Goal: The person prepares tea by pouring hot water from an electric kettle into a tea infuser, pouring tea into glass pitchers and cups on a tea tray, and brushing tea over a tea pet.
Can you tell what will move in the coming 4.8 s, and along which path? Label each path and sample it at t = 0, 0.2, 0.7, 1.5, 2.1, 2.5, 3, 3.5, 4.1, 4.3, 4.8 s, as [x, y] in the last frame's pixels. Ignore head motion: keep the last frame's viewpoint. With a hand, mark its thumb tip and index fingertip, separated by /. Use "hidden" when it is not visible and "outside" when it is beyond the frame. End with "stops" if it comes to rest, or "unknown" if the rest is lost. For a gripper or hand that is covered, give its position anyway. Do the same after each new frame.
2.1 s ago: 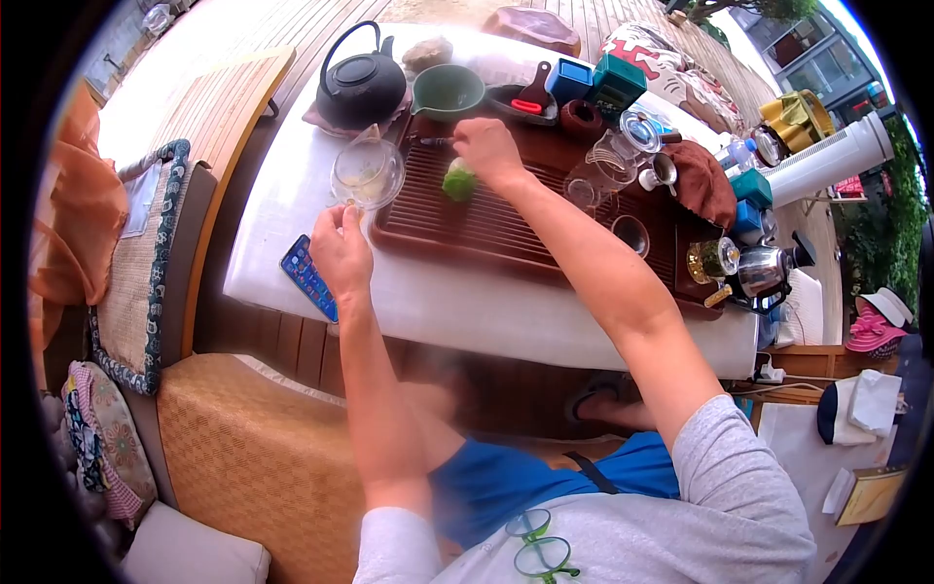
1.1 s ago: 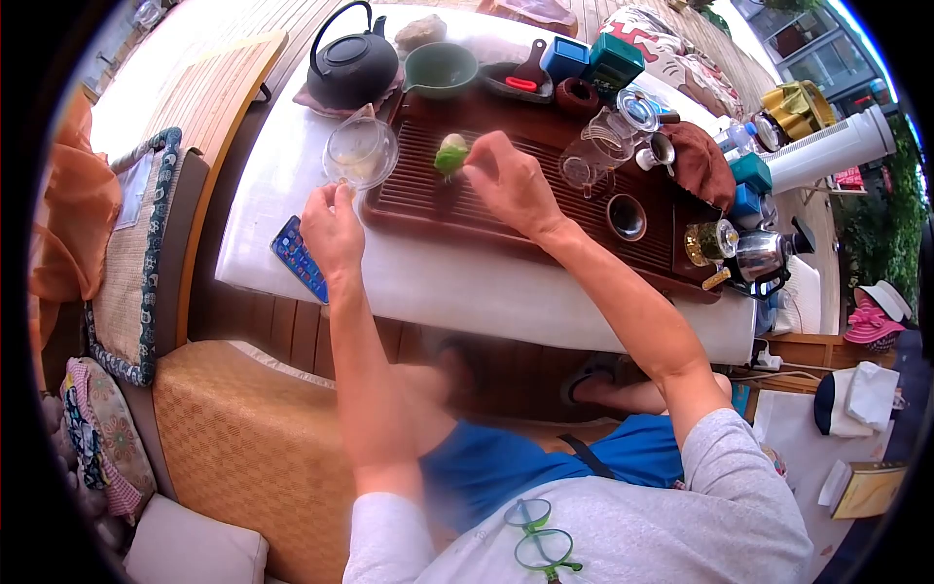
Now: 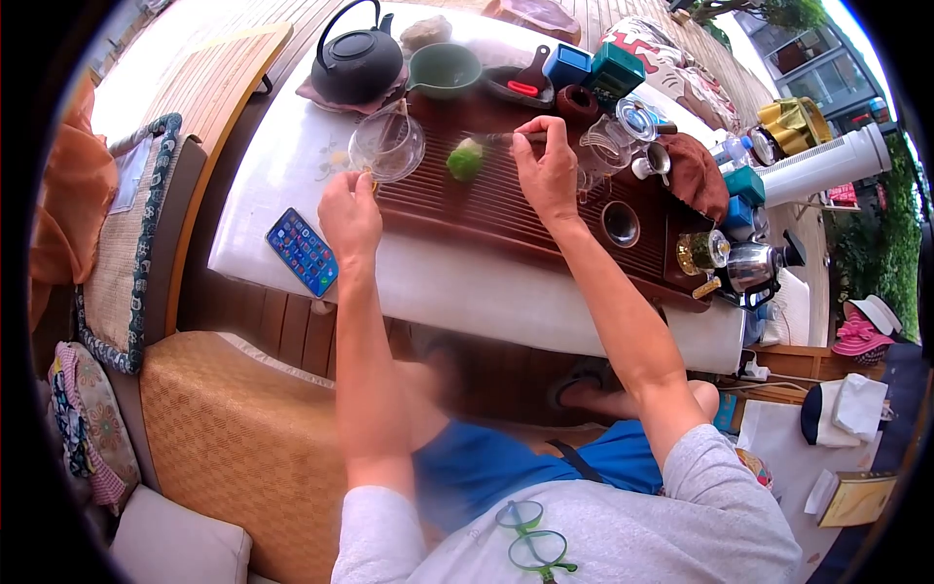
round glass pitcher with gold handle: [387, 146] [387, 147] [432, 149] [508, 180] [524, 186] [528, 190] [529, 190] [540, 196] [589, 201] [594, 198] [599, 192]
dark tea brush: [506, 139] [445, 183] [509, 231] [690, 265] [663, 253] [668, 263] stops
tall glass pitcher: [601, 150] [601, 150] [601, 150] [601, 150] [601, 150] [601, 150] [601, 150] [567, 114] stops
left hand: [363, 173]/[360, 179] [367, 174]/[364, 180] [407, 176]/[401, 180] [488, 196]/[477, 200] [513, 214]/[501, 216] [511, 213]/[500, 213] [512, 209]/[498, 210] [523, 216]/[512, 214] [591, 232]/[578, 229] [598, 236]/[586, 231] [607, 228]/[594, 222]
right hand: [516, 138]/[533, 131] [464, 177]/[478, 164] [527, 219]/[540, 210] [696, 273]/[703, 270] [665, 268]/[672, 263] [637, 236]/[641, 232] [630, 192]/[636, 192] [583, 131]/[582, 136] [647, 219]/[653, 211] [669, 185]/[673, 188] [674, 197]/[671, 190]

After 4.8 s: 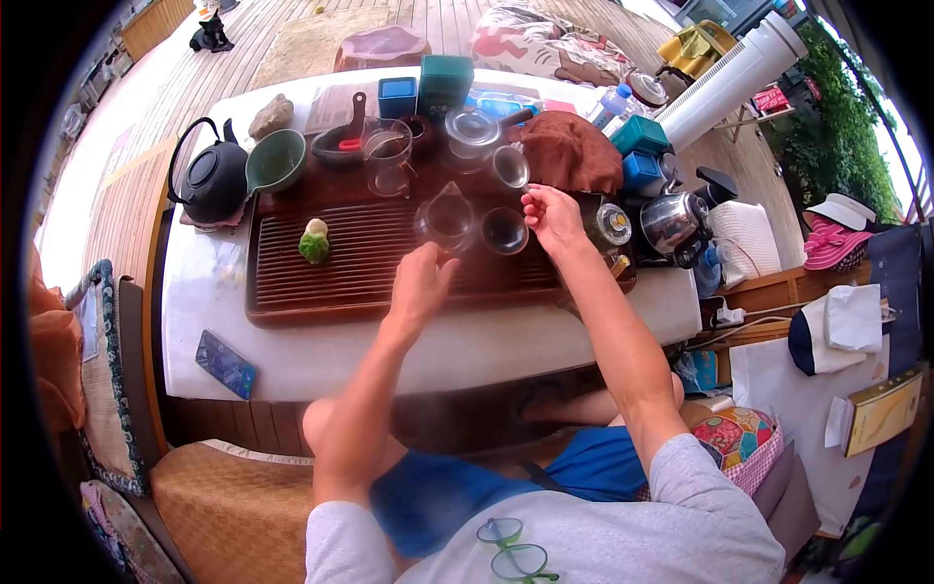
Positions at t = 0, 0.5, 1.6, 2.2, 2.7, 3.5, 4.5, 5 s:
metal tea strainer: [511, 166] [450, 216] stops
glass infuser teapot: [609, 228] [609, 228] [601, 232] [596, 222] [526, 214] [519, 217] [524, 211] [524, 211]
glass teapot lid: [614, 223] [614, 223] [614, 223] [611, 206] [515, 191] [500, 198] stops
left hand: [455, 261]/[441, 259] [447, 270]/[439, 263] [438, 279]/[430, 271] [415, 276]/[407, 271] [397, 277]/[390, 279] stops
right hand: [533, 192]/[528, 186] [481, 219]/[480, 218] [625, 232]/[618, 244] [629, 216]/[633, 222] [531, 188]/[553, 188] [514, 192]/[544, 192] [510, 190]/[544, 184] [506, 189]/[544, 182]

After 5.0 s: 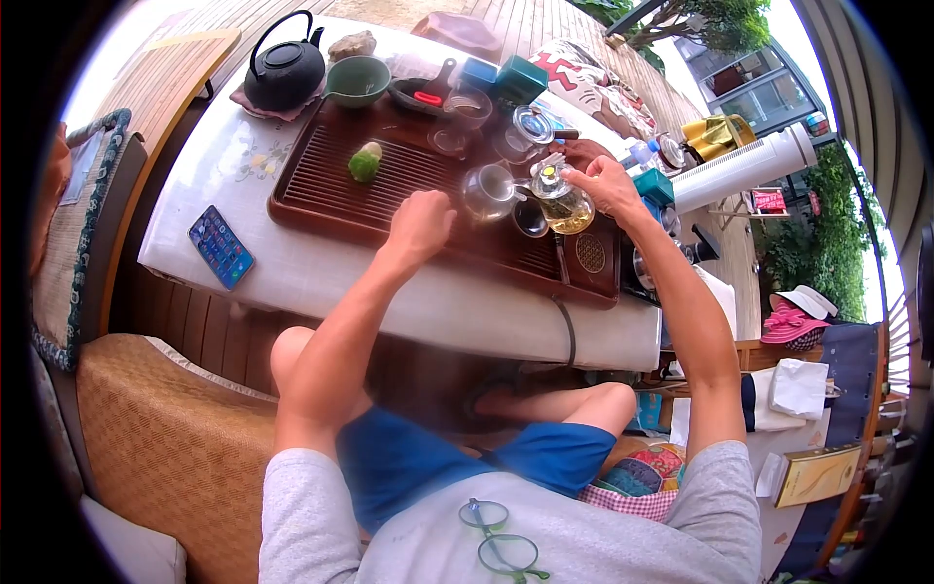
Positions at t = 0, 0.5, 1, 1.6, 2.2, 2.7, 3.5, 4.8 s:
glass infuser teapot: [563, 201] [564, 199] [565, 198] [564, 195] [562, 194] [561, 194] [560, 193] [596, 217]
right hand: [564, 175]/[590, 182] [563, 172]/[592, 180] [564, 172]/[592, 178] [563, 169]/[592, 177] [559, 168]/[589, 176] [552, 167]/[583, 165] [549, 165]/[582, 166] [630, 208]/[628, 222]

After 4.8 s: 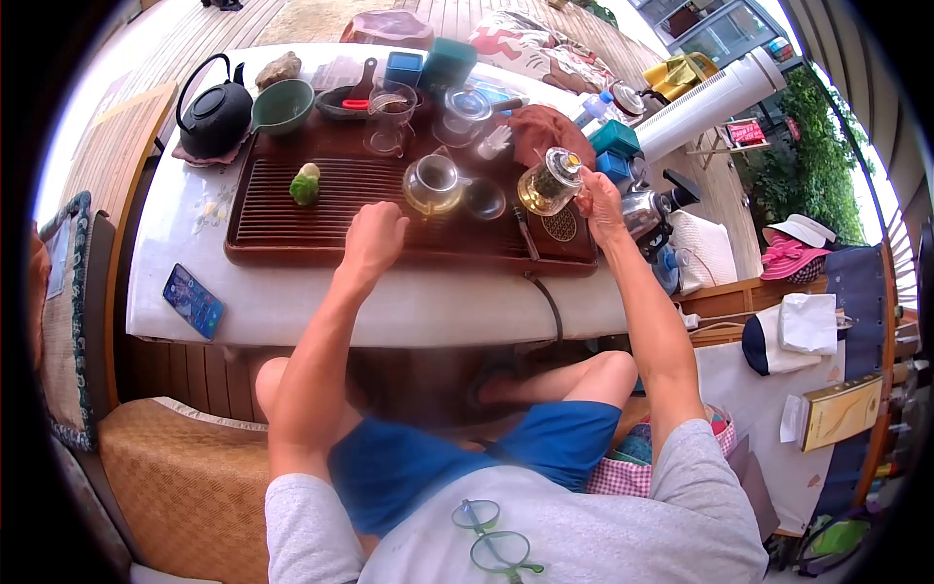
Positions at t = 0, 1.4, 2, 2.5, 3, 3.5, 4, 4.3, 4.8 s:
glass infuser teapot: [549, 184] [575, 216] stops
glass teapot lid: hidden [585, 204] [561, 247] [549, 247] stops
steel electric kettle: [642, 215] [642, 215] [642, 215] [642, 215] [638, 217] [647, 229] [652, 250] [653, 244] [653, 236]
left hand: [404, 219]/[396, 222] [422, 221]/[413, 221] [419, 226]/[411, 225] [420, 221]/[413, 220] [424, 218]/[416, 218] [414, 219]/[405, 220] [408, 224]/[398, 227] [405, 221]/[396, 224] [402, 220]/[392, 224]
right hand: [582, 167]/[585, 182] [590, 203]/[595, 195] [561, 255]/[576, 241] [563, 265]/[573, 243] [651, 233]/[658, 241] [676, 241]/[681, 249] [679, 233]/[693, 235] [676, 222]/[692, 225] [676, 210]/[689, 210]

